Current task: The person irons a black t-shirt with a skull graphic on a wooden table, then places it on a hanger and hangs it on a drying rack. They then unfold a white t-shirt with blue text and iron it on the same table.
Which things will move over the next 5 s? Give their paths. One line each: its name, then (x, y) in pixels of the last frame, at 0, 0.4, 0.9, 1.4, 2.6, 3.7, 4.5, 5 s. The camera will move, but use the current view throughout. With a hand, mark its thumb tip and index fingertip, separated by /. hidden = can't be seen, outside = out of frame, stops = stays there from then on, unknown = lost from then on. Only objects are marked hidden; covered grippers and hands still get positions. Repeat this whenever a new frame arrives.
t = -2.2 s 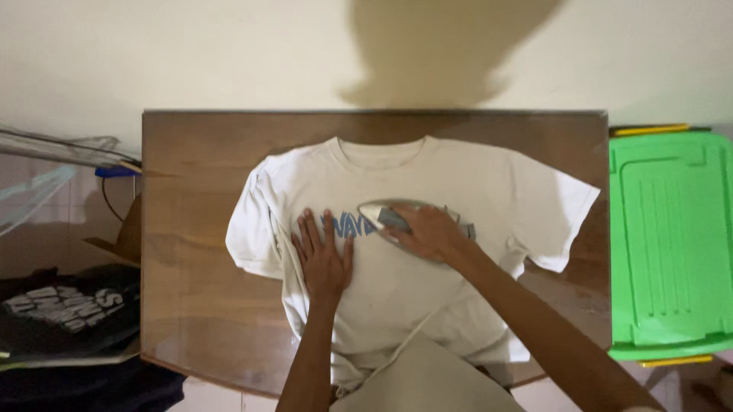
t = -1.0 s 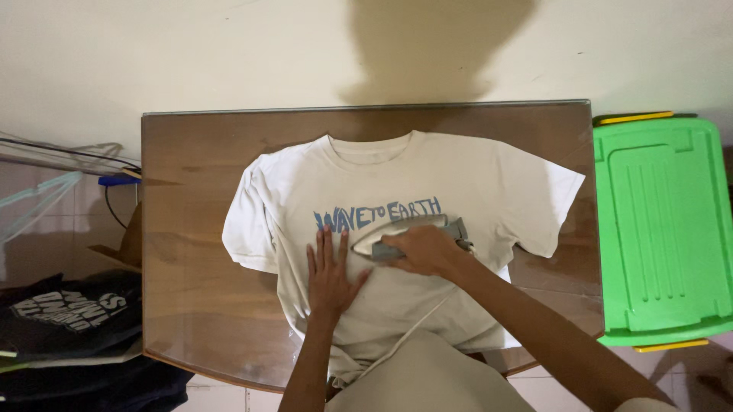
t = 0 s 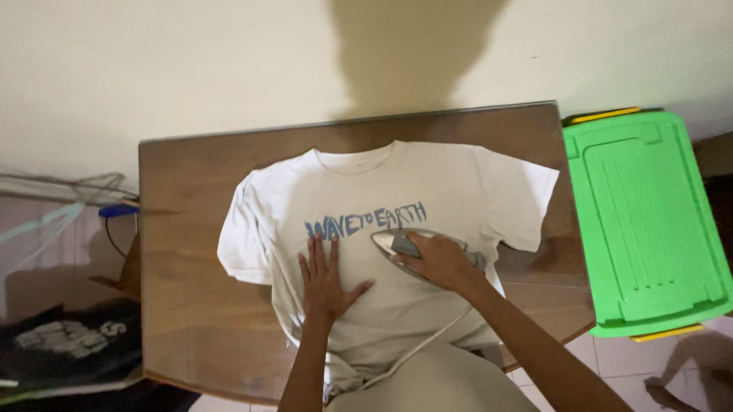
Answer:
grey and silver clothes iron: (424, 251) (446, 223) (465, 209) (529, 221) (537, 197) (537, 180) (549, 170) (610, 175)
left hand: (373, 282)/(330, 236) (399, 264)/(373, 227) (401, 261)/(377, 224) (397, 267)/(375, 229) (495, 248)/(460, 212) (471, 175)/(456, 147) (488, 186)/(483, 156) (502, 194)/(497, 164)
right hand: (396, 256)/(409, 236) (446, 191)/(451, 203) (463, 188)/(465, 194) (531, 186)/(524, 196) (514, 173)/(512, 177) (517, 175)/(524, 165) (531, 161)/(535, 158) (600, 162)/(590, 173)

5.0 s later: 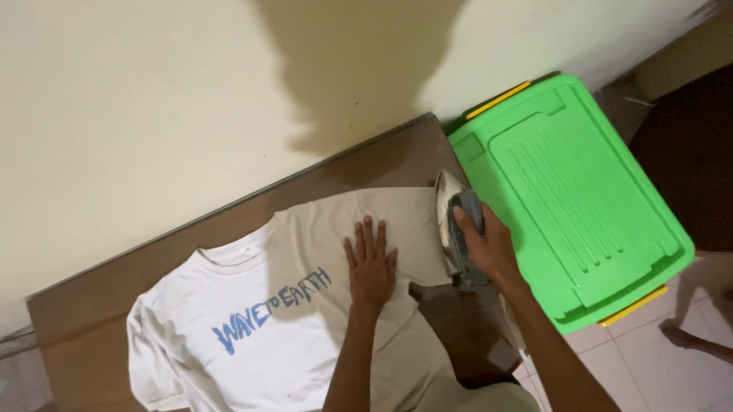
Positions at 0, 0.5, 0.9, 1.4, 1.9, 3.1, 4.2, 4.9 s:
grey and silver clothes iron: (460, 229) (492, 237) (489, 291) (486, 322) (494, 324) (494, 324) (506, 315) (490, 284)
left hand: (395, 251)/(380, 223) (410, 257)/(400, 228) (429, 285)/(415, 255) (403, 317)/(381, 283) (376, 289)/(359, 263) (402, 235)/(384, 208) (427, 260)/(409, 228) (414, 301)/(394, 272)
right hand: (457, 209)/(460, 215) (492, 248)/(497, 240) (481, 316)/(506, 297) (470, 341)/(500, 319) (553, 267)/(555, 260) (453, 197)/(459, 182) (504, 352)/(511, 306) (478, 291)/(481, 287)

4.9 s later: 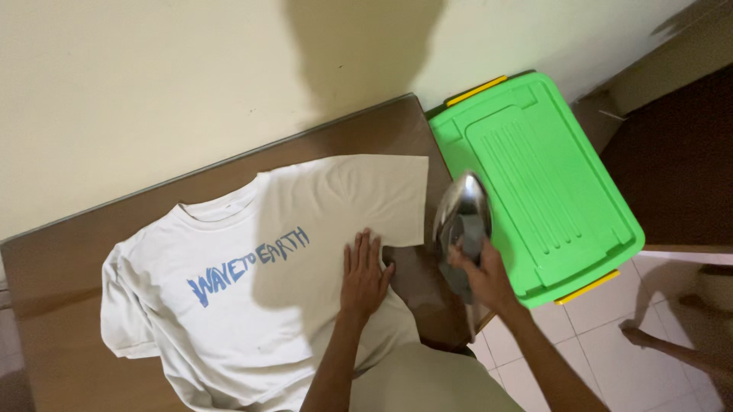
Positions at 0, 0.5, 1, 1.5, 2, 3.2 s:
grey and silver clothes iron: (462, 233) (407, 217) (386, 219) (390, 212) (380, 206) (385, 201)
left hand: (391, 264)/(374, 236) (388, 270)/(384, 244) (387, 262)/(370, 236) (352, 237)/(332, 212) stops
right hand: (452, 253)/(455, 250) (394, 204)/(407, 190) (376, 205)/(388, 193) (377, 204)/(388, 189) (369, 198)/(383, 186) (374, 188)/(388, 182)

